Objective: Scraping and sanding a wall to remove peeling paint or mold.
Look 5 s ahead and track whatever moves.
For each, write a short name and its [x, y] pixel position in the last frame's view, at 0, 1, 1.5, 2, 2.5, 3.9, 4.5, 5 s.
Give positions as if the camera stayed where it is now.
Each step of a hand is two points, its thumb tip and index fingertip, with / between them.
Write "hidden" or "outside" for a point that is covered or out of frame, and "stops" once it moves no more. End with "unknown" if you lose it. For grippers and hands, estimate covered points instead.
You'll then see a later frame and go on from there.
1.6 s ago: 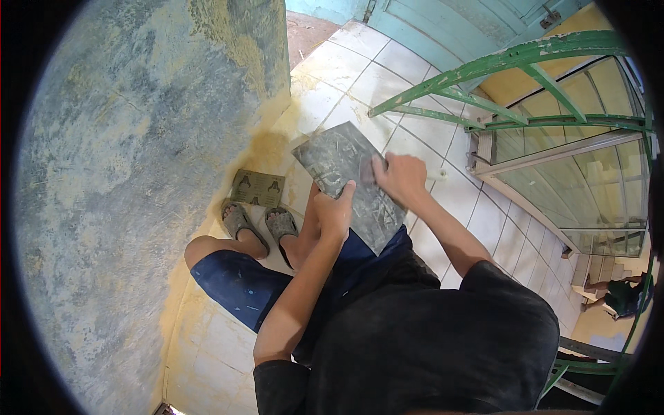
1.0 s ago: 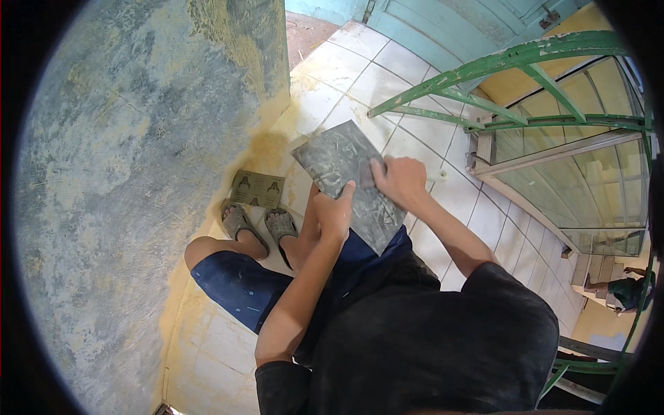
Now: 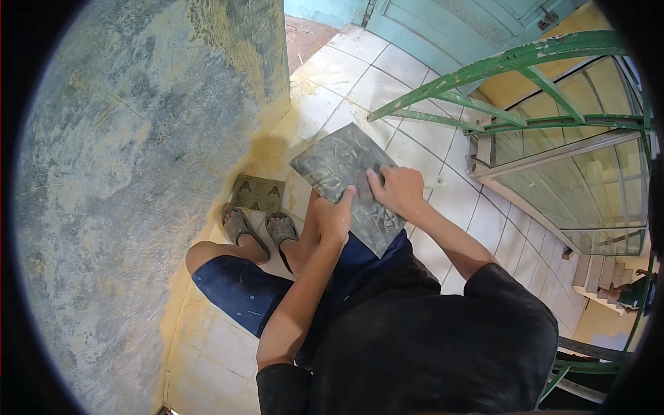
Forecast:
small folded sandpaper piece: [373, 179] [374, 169] [384, 145] [369, 174] [367, 181] [366, 187] [368, 189] [369, 168]
right hand: [373, 171]/[388, 179] [375, 165]/[390, 173] [393, 140]/[406, 148] [377, 173]/[385, 169] [370, 172]/[388, 183] [368, 172]/[385, 182] [368, 174]/[386, 180] [368, 163]/[387, 172]

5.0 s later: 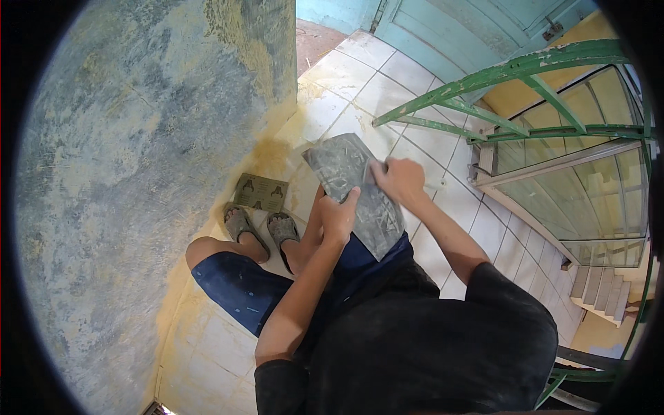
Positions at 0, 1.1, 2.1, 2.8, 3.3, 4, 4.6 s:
small folded sandpaper piece: [372, 171] [378, 171] [380, 169] [378, 166] [375, 192] [380, 170] [378, 169]
right hand: [372, 166]/[390, 176] [376, 166]/[394, 173] [385, 154]/[390, 162] [379, 156]/[385, 162] [381, 159]/[387, 164] [380, 159]/[386, 164] [381, 152]/[387, 158]

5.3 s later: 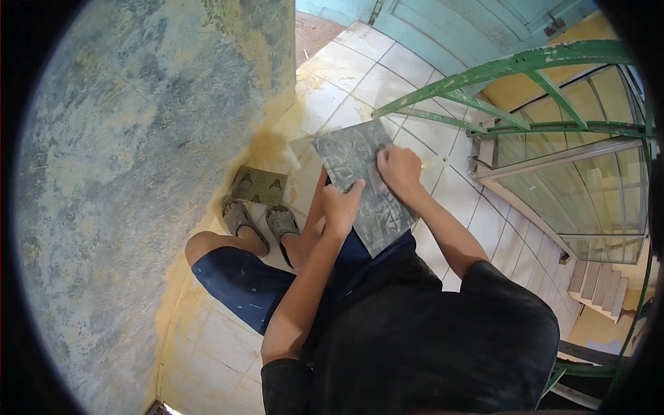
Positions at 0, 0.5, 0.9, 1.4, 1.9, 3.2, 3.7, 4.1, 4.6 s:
left hand: [363, 183]/[351, 175] [365, 181]/[359, 190] [364, 182]/[357, 189] [365, 180]/[357, 190] [365, 180]/[357, 190] [364, 179]/[355, 191] [361, 182]/[350, 182] [364, 181]/[354, 188] [363, 181]/[353, 189]

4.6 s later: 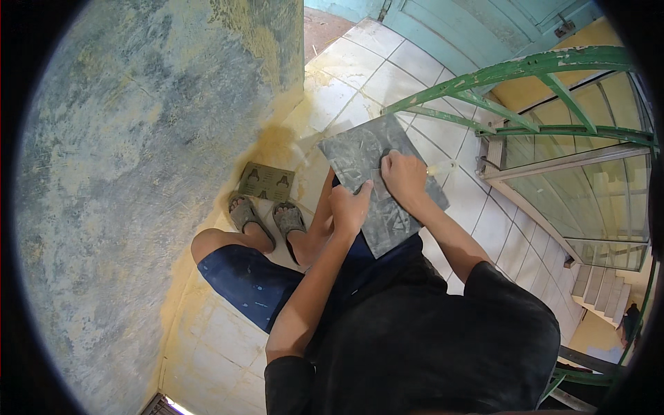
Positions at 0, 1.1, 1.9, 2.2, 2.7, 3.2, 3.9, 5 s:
small folded sandpaper piece: [381, 176] [391, 160] [384, 176] [397, 161] [387, 172] [406, 168] [383, 186] [397, 181]
left hand: [371, 180]/[361, 188] [373, 179]/[364, 186] [371, 180]/[363, 186] [372, 180]/[360, 174] [377, 184]/[363, 170] [364, 181]/[351, 173] [370, 185]/[357, 180] [369, 181]/[355, 177]
right hand: [390, 153]/[396, 160] [401, 140]/[407, 148] [395, 152]/[401, 159] [407, 134]/[416, 146] [383, 161]/[394, 168] [407, 175]/[404, 159] [389, 203]/[387, 180] [395, 189]/[392, 177]

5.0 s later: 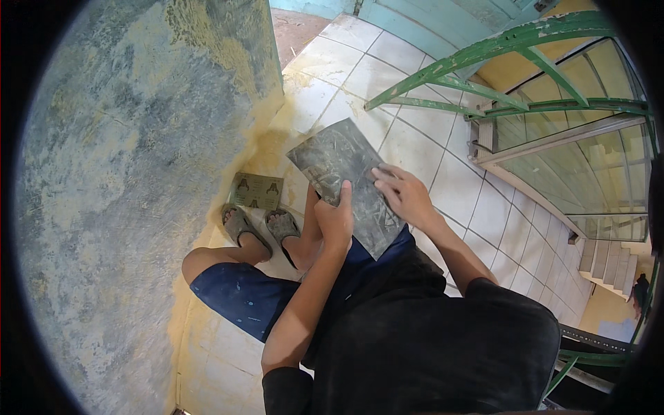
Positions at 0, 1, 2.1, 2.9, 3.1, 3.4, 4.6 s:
small folded sandpaper piece: [381, 177] [378, 165] [385, 179] [400, 151] [383, 167] [380, 175] [369, 173]
right hand: [379, 185]/[375, 174] [372, 176]/[370, 164] [374, 186]/[375, 177] [399, 164]/[411, 140] [395, 184]/[389, 163] [393, 194]/[376, 177] [389, 185]/[374, 167]

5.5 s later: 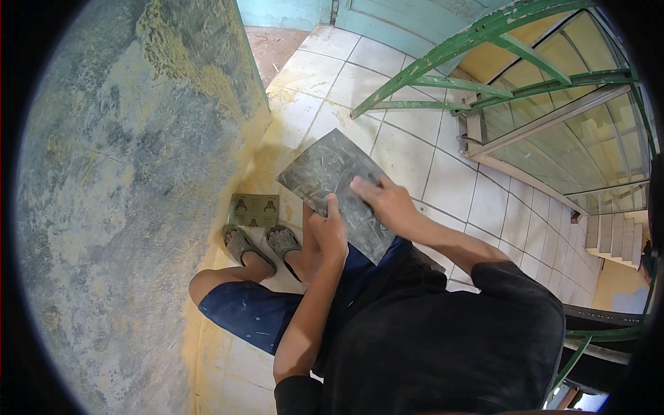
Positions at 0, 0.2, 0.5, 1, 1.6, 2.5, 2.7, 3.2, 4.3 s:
small folded sandpaper piece: [361, 187] [362, 168] [359, 164] [361, 186] [360, 187] [360, 192] [363, 190] [369, 181] [357, 192]
right hand: [371, 195]/[358, 179] [377, 182]/[363, 166] [378, 185]/[361, 168] [375, 193]/[359, 177] [376, 197]/[358, 181] [379, 204]/[363, 189] [381, 201]/[368, 185] [384, 197]/[368, 179] [376, 203]/[361, 188]

